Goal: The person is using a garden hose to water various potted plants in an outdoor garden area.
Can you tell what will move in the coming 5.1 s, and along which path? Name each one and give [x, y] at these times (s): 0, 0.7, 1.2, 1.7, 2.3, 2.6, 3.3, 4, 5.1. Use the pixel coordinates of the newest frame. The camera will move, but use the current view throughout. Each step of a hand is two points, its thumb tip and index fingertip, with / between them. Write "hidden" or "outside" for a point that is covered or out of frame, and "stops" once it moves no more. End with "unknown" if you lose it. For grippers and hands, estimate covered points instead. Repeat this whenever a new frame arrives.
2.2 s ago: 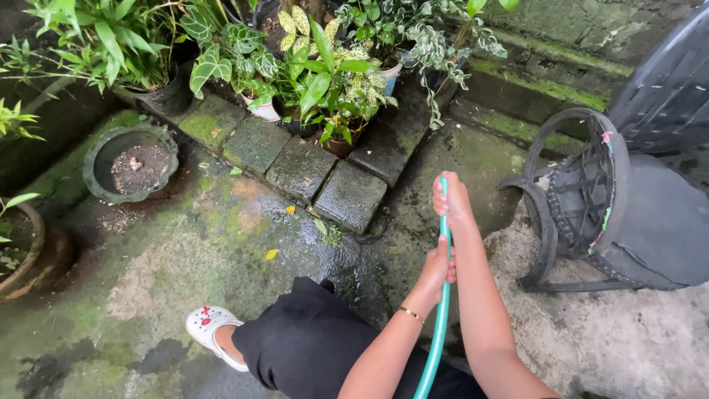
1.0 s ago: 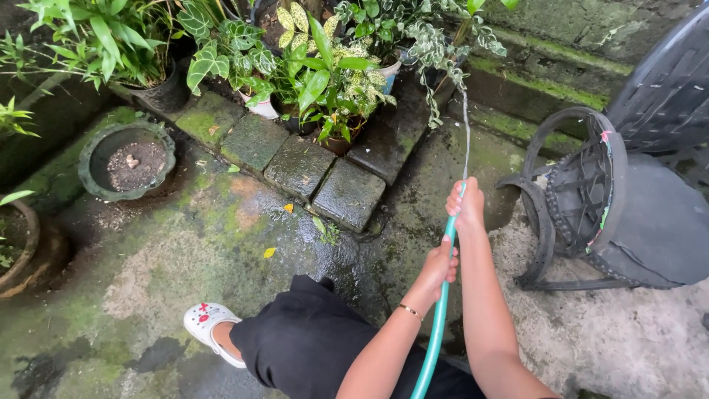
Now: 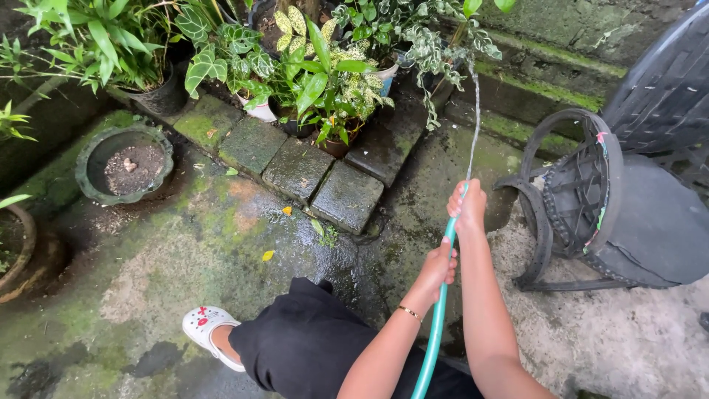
right hand: [468, 181]/[461, 193] [466, 181]/[461, 191] [463, 179]/[457, 190] [462, 179]/[456, 190] [462, 179]/[456, 191] [459, 180]/[455, 192] [445, 180]/[442, 193] [448, 176]/[443, 191] [424, 176]/[420, 192]

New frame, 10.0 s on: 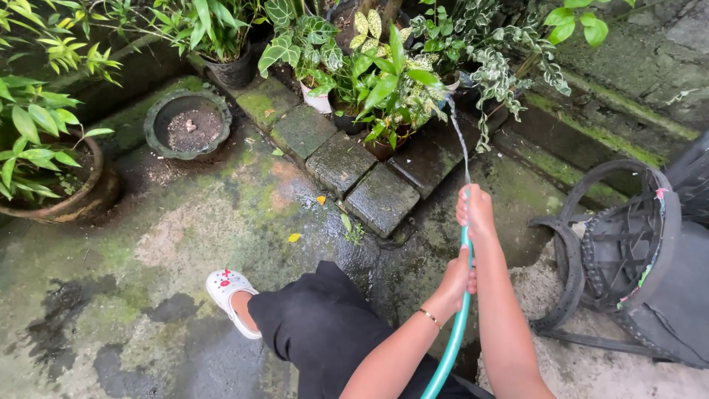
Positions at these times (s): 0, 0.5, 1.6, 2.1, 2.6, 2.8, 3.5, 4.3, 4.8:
green garden hose: [461, 316] [409, 309] outside outside outside outside outside outside outside
left hand: [467, 247]/[476, 264] [429, 227]/[434, 232] outside [150, 398]/outside outside outside [159, 390]/outside [177, 377]/[181, 386] [139, 379]/[147, 388]
right hand: [472, 185]/[464, 200] [427, 139]/[424, 161] outside outside outside outside outside outside outside

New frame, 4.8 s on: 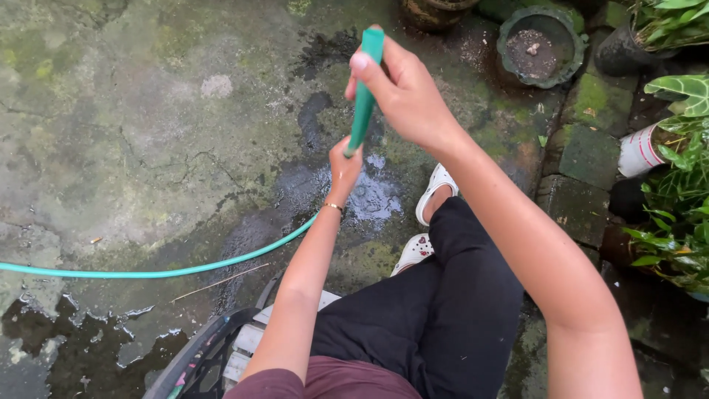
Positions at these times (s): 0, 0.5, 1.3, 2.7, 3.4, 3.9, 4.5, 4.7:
green garden hose: [354, 142] [318, 192] [293, 255] [293, 255] [287, 254] stops
left hand: [361, 144]/[358, 153] [314, 186]/[309, 197] [321, 268]/[320, 256] stops
right hand: [354, 58]/[355, 80] [379, 105]/[374, 113] [395, 171]/[392, 188] [409, 180]/[402, 197] [406, 180]/[398, 196] stops

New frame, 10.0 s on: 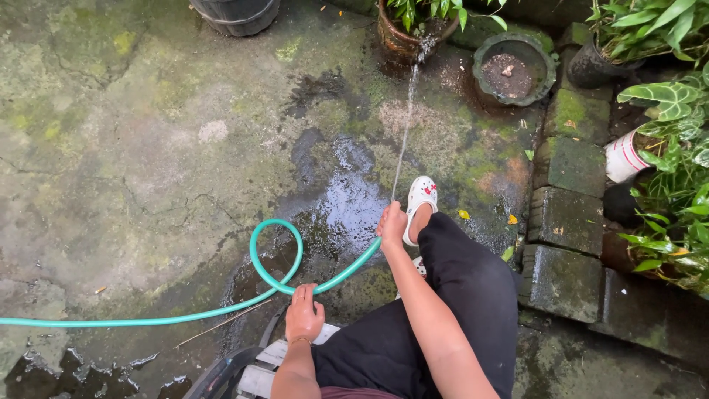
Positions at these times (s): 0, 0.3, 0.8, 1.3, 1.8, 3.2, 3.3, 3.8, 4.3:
green garden hose: [287, 289] [287, 290] [284, 292] [286, 290] [284, 293] [224, 244] stops
left hand: [316, 302]/[316, 285] [316, 301]/[317, 288] [316, 301]/[315, 291] [321, 300]/[317, 292] [319, 301]/[315, 291] [284, 219]/[270, 224] [284, 218]/[271, 223] [290, 215]/[275, 219] [287, 208]/[274, 212]
right hand: [391, 205]/[390, 218] [367, 206]/[369, 221] [365, 204]/[370, 222] [378, 214]/[376, 236] [359, 203]/[357, 229] [310, 77]/[309, 100] [315, 75]/[312, 99] [353, 81]/[350, 108] [328, 68]/[330, 90]

